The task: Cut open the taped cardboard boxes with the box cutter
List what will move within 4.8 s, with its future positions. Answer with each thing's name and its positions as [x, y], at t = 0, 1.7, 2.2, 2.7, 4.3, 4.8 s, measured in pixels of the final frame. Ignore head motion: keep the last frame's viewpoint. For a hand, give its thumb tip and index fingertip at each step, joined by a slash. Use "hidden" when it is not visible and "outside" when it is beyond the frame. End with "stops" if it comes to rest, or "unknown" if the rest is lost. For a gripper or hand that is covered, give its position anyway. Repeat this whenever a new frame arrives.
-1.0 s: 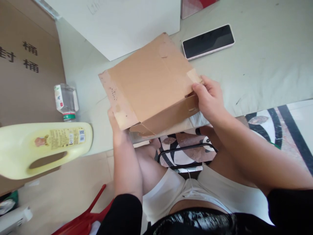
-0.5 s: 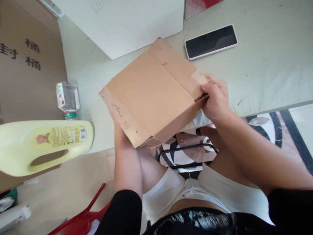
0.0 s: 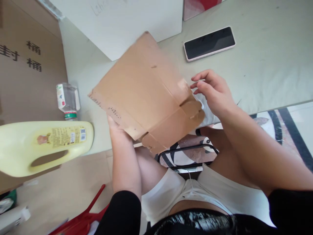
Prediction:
brown cardboard box: [146, 95] outside hidden hidden hidden hidden
brown cardboard box with torn flaps: hidden [66, 40] [66, 40] [66, 40] [56, 57] [128, 105]
left hand: [107, 99]/[125, 101] [110, 90]/[119, 91] [114, 85]/[123, 86] [106, 84]/[121, 87] [67, 115]/[76, 115] [68, 113]/[76, 109]
right hand: [193, 82]/[193, 84] outside unknown

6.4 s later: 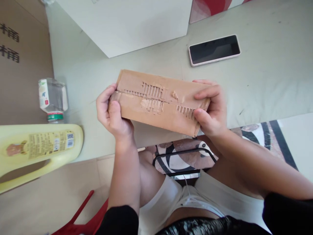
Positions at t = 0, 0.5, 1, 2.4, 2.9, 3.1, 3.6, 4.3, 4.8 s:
brown cardboard box with torn flaps: [160, 103] [163, 103] [163, 103] [163, 104] [154, 98] [151, 87] [141, 56] [149, 85] [146, 88]
white box cutter: [195, 100] [195, 100] [195, 100] [195, 100] [195, 100] [195, 100] [195, 100] [195, 100] [193, 94]
left hand: [115, 102]/[112, 90] [116, 101]/[124, 100] [120, 104]/[121, 93] [120, 102]/[124, 90] [101, 103]/[108, 89] unknown
right hand: [193, 114]/[194, 99] [193, 113]/[194, 100] [194, 113]/[194, 101] [205, 112]/[197, 97] [206, 101]/[197, 82] unknown

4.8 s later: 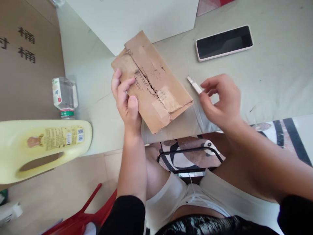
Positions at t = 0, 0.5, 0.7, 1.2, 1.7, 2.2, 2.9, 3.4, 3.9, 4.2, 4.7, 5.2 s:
white box cutter: [199, 89] [201, 90] [215, 81] [238, 124] [210, 136] [201, 134] [209, 137] [217, 140] [228, 145] [226, 142] [226, 144] [230, 104]
right hand: [199, 96]/[195, 89] [200, 96]/[198, 79] [213, 85]/[213, 72] [198, 117]/[201, 108] [186, 125]/[191, 128] [180, 124]/[186, 125] [181, 124]/[188, 123] [187, 125]/[196, 128] [194, 126]/[201, 133] [191, 127]/[201, 131] [192, 131]/[200, 134] [209, 94]/[215, 85]

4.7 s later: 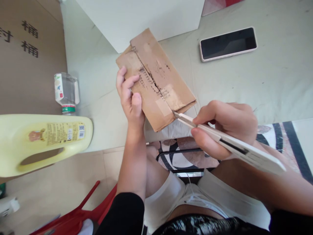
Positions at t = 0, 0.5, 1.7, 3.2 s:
brown cardboard box with torn flaps: [156, 80] [155, 81] [151, 77] [167, 72]
white box cutter: [230, 142] [233, 104] [187, 88] [187, 88]
left hand: [136, 94]/[138, 81] [135, 94]/[138, 81] [124, 89]/[133, 89] [125, 87]/[138, 88]
right hand: [196, 130]/[203, 133] [213, 93]/[219, 85] [190, 104]/[182, 103] [200, 86]/[197, 95]

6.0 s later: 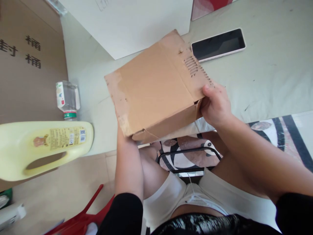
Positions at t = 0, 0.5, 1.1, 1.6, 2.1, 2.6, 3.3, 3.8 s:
brown cardboard box with torn flaps: [159, 90] [146, 80] [167, 103] [170, 101] [171, 101] [171, 102] [170, 102] [163, 88]
right hand: [203, 85]/[193, 87] [204, 87]/[196, 102] [194, 89]/[193, 76] [208, 77]/[212, 62] [205, 82]/[206, 73] [202, 77]/[206, 73] [202, 76]/[207, 78] [218, 64]/[210, 72]

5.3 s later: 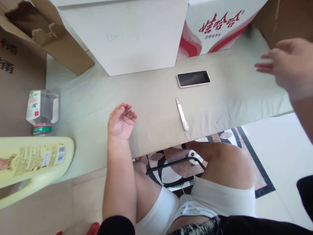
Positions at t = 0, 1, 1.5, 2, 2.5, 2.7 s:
open brown cardboard box: [51, 38] [49, 44] [72, 64] [142, 110] [147, 107] [151, 106]
left hand: [124, 104]/[123, 105] [84, 120]/[91, 121] [73, 120]/[77, 118] [57, 129]/[101, 116] [69, 125]/[120, 116] [76, 124]/[123, 119]

